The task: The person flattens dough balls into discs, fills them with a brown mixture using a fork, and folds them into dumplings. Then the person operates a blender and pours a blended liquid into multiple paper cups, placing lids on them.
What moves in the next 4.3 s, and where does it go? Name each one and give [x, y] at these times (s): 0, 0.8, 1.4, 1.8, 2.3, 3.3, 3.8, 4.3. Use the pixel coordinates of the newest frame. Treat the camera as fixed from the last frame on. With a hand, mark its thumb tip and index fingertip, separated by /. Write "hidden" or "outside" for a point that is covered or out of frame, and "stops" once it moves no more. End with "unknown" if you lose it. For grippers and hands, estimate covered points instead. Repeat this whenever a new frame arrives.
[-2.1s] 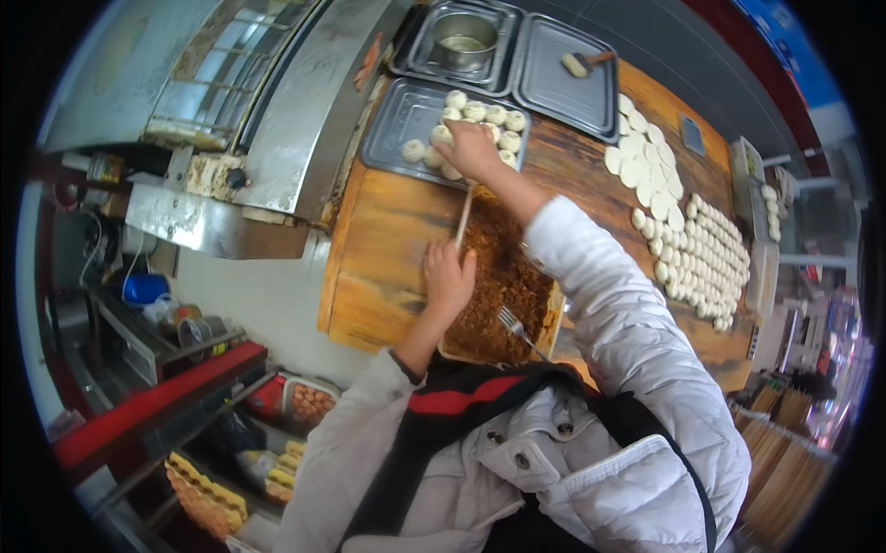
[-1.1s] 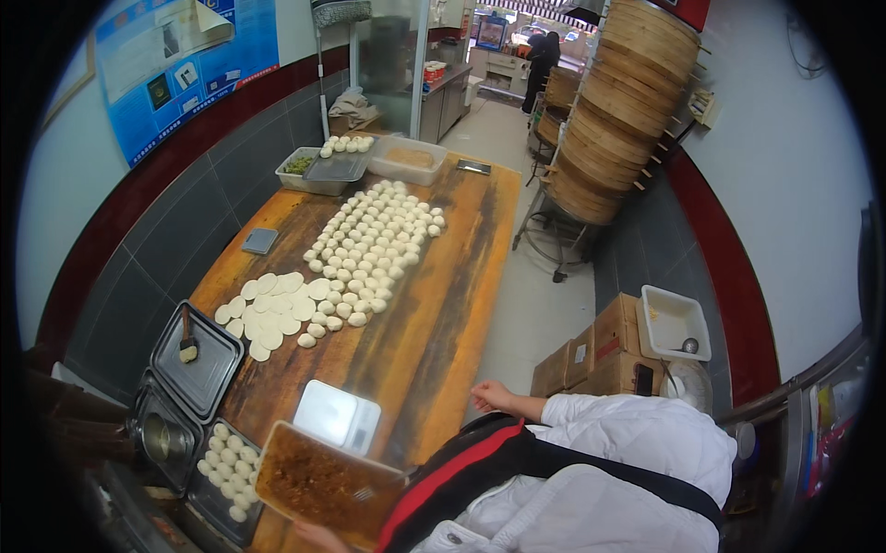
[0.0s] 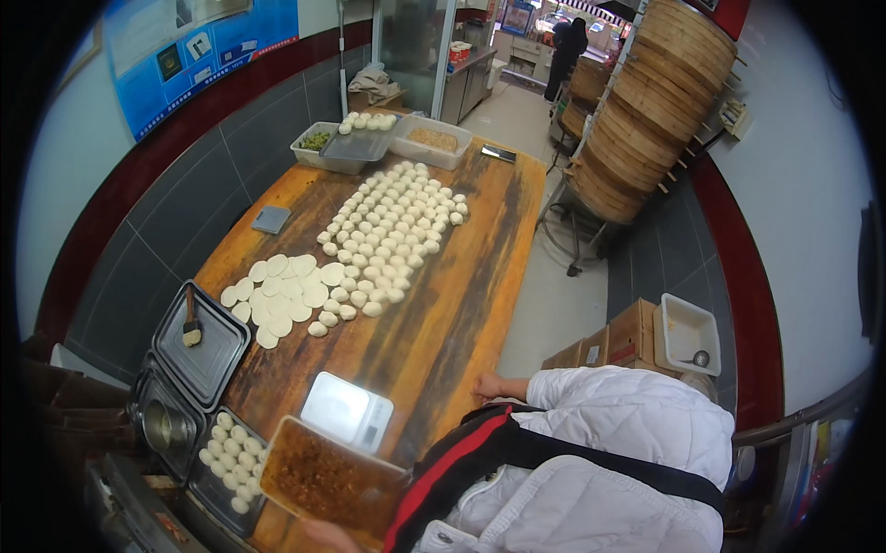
white dough piece: [328, 318] [327, 319] [394, 335] [433, 334] [437, 329] [435, 316] [427, 319] [430, 323]
left hand: [307, 515]/[303, 515] [322, 520]/[320, 520] [325, 533]/[319, 532] [315, 523]/[308, 522] [310, 521]/[303, 520] [304, 526]/[306, 527] [305, 523]/[311, 526] [310, 529]/[319, 530]
right hand: [470, 391]/[478, 396] [328, 331]/[324, 330] [393, 344]/[392, 326] [433, 345]/[433, 330] [436, 340]/[437, 323] [431, 322]/[438, 312] [404, 311]/[414, 291] [399, 320]/[412, 292]

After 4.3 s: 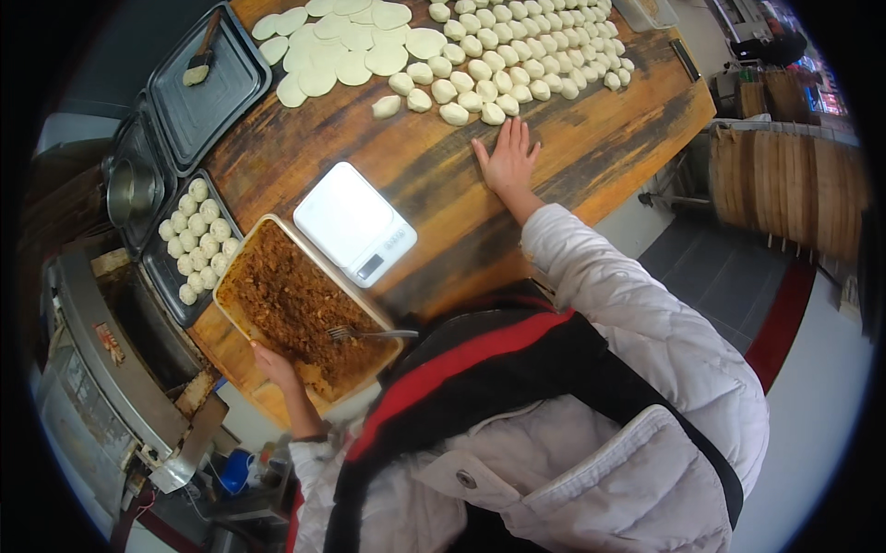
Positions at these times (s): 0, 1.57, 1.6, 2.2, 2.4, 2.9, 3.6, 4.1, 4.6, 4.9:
white dough piece: [508, 167] [503, 167] [503, 166] [499, 170] [453, 170] [437, 175] stops
white dough piece: [453, 113] [453, 113] [453, 113] [453, 113] [453, 113] [475, 136] [516, 180] stops
right hand: [476, 143]/[512, 120] [478, 162]/[495, 130] [479, 162]/[495, 130] [502, 164]/[512, 160] [469, 148]/[473, 130] [476, 146]/[475, 120] [514, 166]/[529, 147] [492, 147]/[516, 121] [493, 136]/[517, 114] [484, 146]/[511, 121]

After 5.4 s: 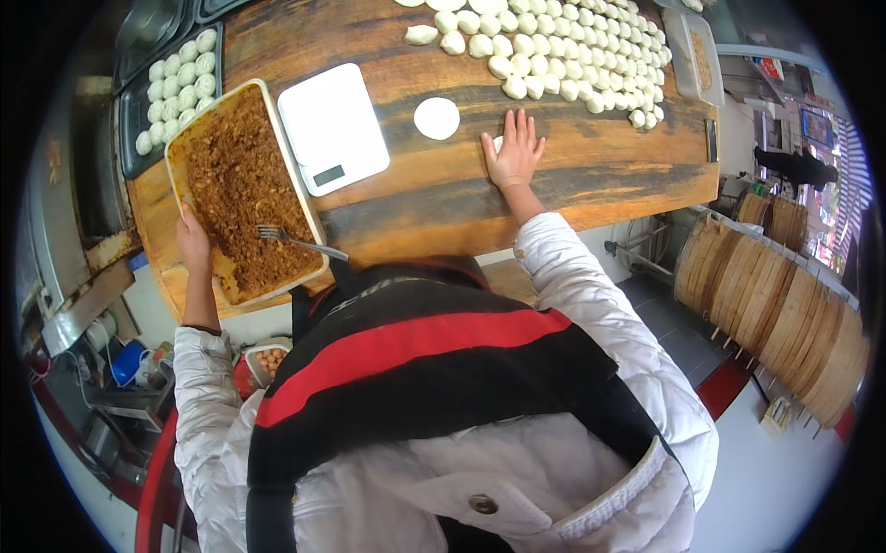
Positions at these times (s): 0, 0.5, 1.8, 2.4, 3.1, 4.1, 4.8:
white dough piece: [508, 153] [504, 154] [436, 118] stops
white dough piece: [500, 66] [500, 66] [498, 62] [493, 146] [514, 159] stops
right hand: [482, 135]/[510, 113] [524, 113]/[549, 106] [488, 67]/[506, 58] [484, 153]/[501, 135] [501, 126]/[527, 114] [520, 112]/[546, 107] [492, 125]/[520, 108]

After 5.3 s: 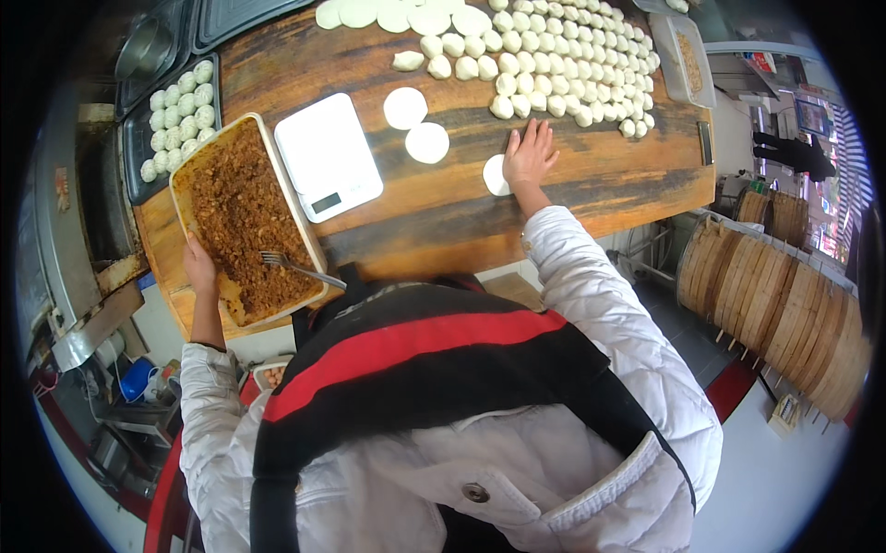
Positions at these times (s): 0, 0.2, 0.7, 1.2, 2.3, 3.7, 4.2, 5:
white dough piece: [501, 174] [502, 174] [499, 173] [501, 171] [404, 107] stops
white dough piece: [501, 106] [501, 106] [501, 106] [501, 106] [505, 178] [510, 167] stops
right hand: [513, 133]/[537, 121] [509, 128]/[535, 117] [505, 126]/[530, 119] [502, 167]/[516, 169] [509, 155]/[514, 142] [492, 132]/[524, 119] [512, 131]/[517, 122] [524, 144]/[529, 151]

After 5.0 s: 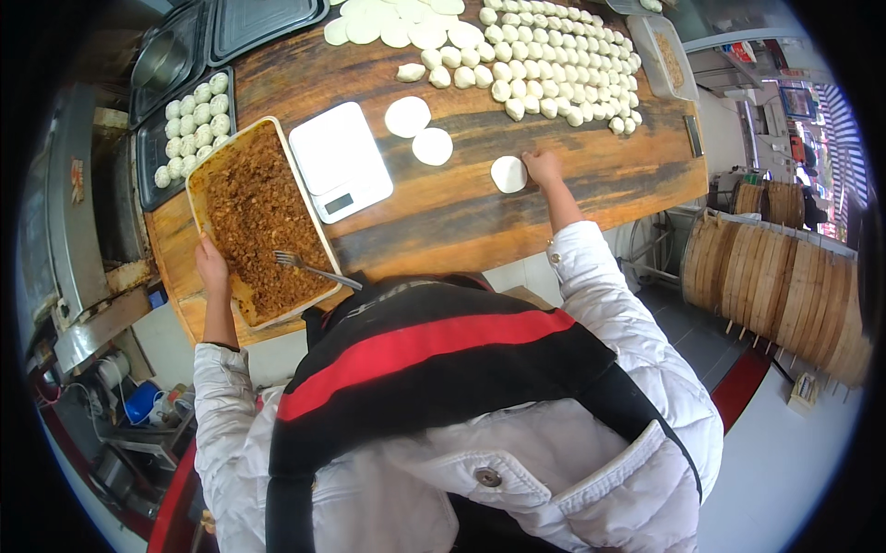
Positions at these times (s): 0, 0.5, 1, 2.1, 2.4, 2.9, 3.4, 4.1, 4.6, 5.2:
white dough piece: [508, 174] [441, 146] [429, 146] stops
white dough piece: [515, 108] [515, 108] [502, 142] [506, 173] [504, 173] [501, 180] [500, 172] stops
right hand: [521, 149]/[526, 156] [480, 133]/[488, 127] [495, 142]/[506, 134] [485, 147]/[504, 127] [479, 147]/[501, 125] [488, 134]/[506, 116] [480, 144]/[498, 126] [499, 134]/[514, 116] [486, 128]/[506, 112] [474, 150]/[494, 130]

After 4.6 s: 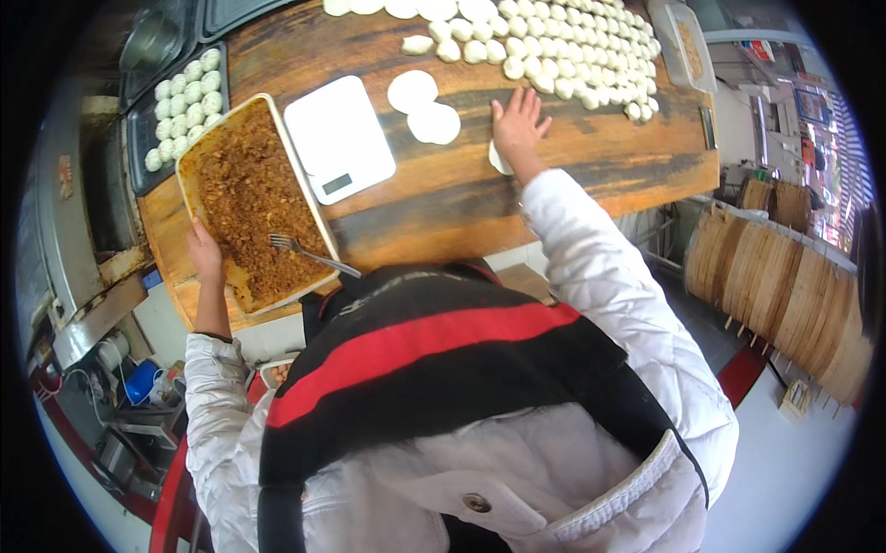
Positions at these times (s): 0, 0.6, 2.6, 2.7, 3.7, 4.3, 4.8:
metal fork: [313, 254] [313, 254] [306, 249] [306, 248] [253, 211] [269, 238] [278, 271]
white dough piece: [435, 123] [435, 123] [219, 242] [219, 244] [226, 251] [245, 240] [247, 239]
white dough piece: [505, 156] [504, 153] [490, 134] stops
left hand: [194, 217]/[200, 226] [193, 219]/[201, 227] [208, 258]/[206, 239] [205, 262]/[205, 243] [191, 274]/[201, 257] [206, 261]/[218, 247] [209, 257]/[223, 245]
right hand: [495, 106]/[518, 90] [483, 128]/[504, 108] [337, 260]/[351, 242] [334, 261]/[347, 239] [292, 220]/[265, 203] [300, 249]/[287, 232] [302, 277]/[295, 264]

